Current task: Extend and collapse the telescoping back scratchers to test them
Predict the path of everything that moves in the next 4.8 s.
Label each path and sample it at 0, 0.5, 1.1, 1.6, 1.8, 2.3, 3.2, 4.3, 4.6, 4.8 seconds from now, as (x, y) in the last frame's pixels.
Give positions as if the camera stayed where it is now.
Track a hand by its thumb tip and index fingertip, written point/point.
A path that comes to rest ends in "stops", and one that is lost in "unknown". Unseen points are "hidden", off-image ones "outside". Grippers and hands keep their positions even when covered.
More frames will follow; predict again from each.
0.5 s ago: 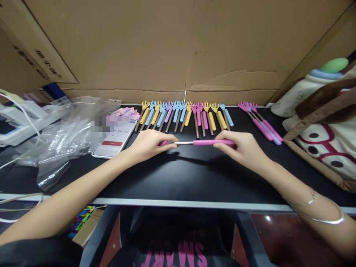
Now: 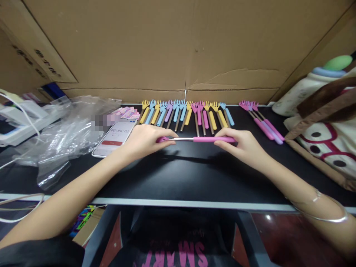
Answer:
pink telescoping back scratcher: (195, 139) (193, 134) (198, 135) (196, 137) (196, 137) (197, 138) (195, 134) (194, 149) stops
left hand: (174, 141)/(173, 137) (169, 128)/(171, 122) (174, 132)/(175, 136) (174, 135)/(172, 139) (175, 134)/(172, 138) (175, 136)/(173, 138) (169, 129)/(167, 131) (166, 140)/(166, 143) stops
right hand: (214, 143)/(216, 143) (215, 136)/(218, 138) (222, 127)/(227, 134) (217, 134)/(225, 138) (216, 134)/(225, 138) (217, 135)/(225, 140) (219, 139)/(219, 136) (215, 149)/(214, 148) stops

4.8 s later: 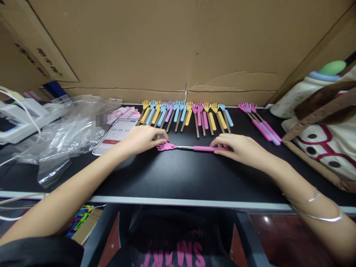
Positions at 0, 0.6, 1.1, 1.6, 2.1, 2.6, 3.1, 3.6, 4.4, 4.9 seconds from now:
right hand: (215, 151)/(214, 149) (215, 151)/(212, 150) (216, 151)/(213, 150) (218, 151)/(212, 149) (223, 152)/(225, 149) stops

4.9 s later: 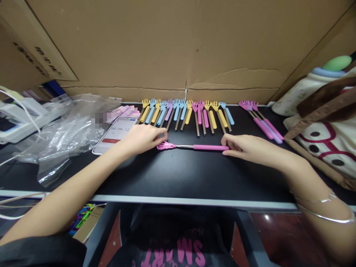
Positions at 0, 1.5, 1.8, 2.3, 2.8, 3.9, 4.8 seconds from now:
pink telescoping back scratcher: (194, 147) (194, 147) (193, 147) (195, 147) (197, 147) (201, 122) (195, 117)
left hand: (163, 137)/(160, 139) (164, 137)/(161, 139) (164, 137)/(161, 139) (180, 148)/(176, 145) (179, 146)/(176, 144) (135, 114)/(129, 117) (103, 109)/(95, 111)
right hand: (223, 153)/(228, 149) (223, 153)/(226, 149) (223, 153)/(226, 149) (223, 153)/(226, 149) (223, 151)/(224, 146) (264, 128)/(266, 127) (294, 125)/(294, 122)

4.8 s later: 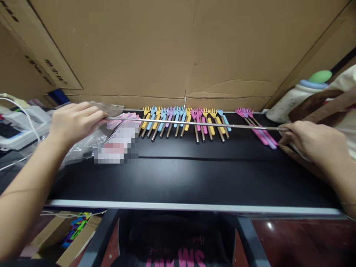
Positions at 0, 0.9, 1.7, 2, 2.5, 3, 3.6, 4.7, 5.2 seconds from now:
pink telescoping back scratcher: (194, 124) (197, 130) (204, 142) (198, 124) (193, 125) (194, 132) (202, 144) (189, 123) (197, 136)
left hand: (107, 117)/(99, 119) (156, 127)/(154, 128) (192, 141)/(181, 141) (131, 117)/(123, 123) (100, 118)/(92, 121) (148, 131)/(141, 132) (191, 144)/(180, 145) (108, 117)/(100, 119) (178, 136)/(168, 139)
right hand: (286, 132)/(286, 129) (238, 134)/(237, 133) (205, 143)/(209, 143) (257, 131)/(261, 131) (283, 137)/(283, 135) (238, 136)/(242, 135) (199, 146)/(209, 145) (270, 132)/(274, 132) (205, 138)/(210, 139)

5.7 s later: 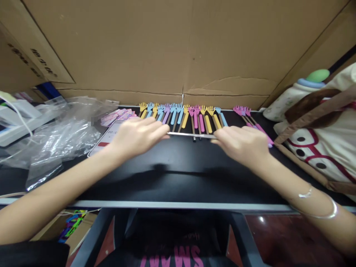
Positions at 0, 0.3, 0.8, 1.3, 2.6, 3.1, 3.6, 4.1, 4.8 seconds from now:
pink telescoping back scratcher: (196, 135) (189, 123) (187, 121) (185, 128) (194, 140) (196, 139) (200, 129) (198, 112) (190, 122)
left hand: (168, 133)/(156, 135) (107, 117)/(96, 120) (94, 115)/(84, 118) (86, 123)/(87, 121) (166, 137)/(169, 139) (176, 134)/(178, 136) (171, 126)/(165, 129) (105, 102)/(92, 110) (96, 116)/(95, 116)
right hand: (211, 140)/(219, 139) (267, 131)/(275, 133) (277, 133)/(278, 134) (270, 135)/(273, 133) (209, 135)/(213, 135) (197, 138)/(199, 138) (220, 126)/(222, 131) (282, 126)/(293, 128) (277, 135)/(278, 133)

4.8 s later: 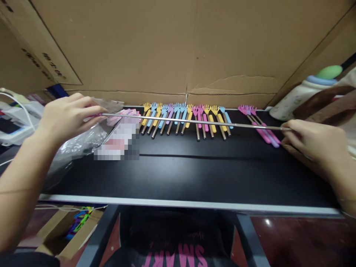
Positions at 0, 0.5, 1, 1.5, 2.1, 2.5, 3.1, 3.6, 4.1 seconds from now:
pink telescoping back scratcher: (194, 122) (197, 121) (200, 126) (203, 139) (207, 136) (196, 120) (192, 119) (184, 119) (182, 118)
left hand: (102, 116)/(101, 116) (103, 116)/(101, 121) (146, 128)/(136, 126) (188, 136)/(180, 138) (179, 131)/(170, 132) (111, 110)/(99, 115) (105, 112)/(99, 116) (91, 103)/(88, 101) (78, 99)/(76, 96)
right hand: (285, 134)/(286, 132) (287, 135)/(292, 133) (254, 127)/(258, 130) (208, 138)/(212, 140) (223, 136)/(230, 140) (277, 127)/(281, 130) (276, 133)/(285, 136) (260, 136)/(273, 145) (292, 125)/(297, 127)

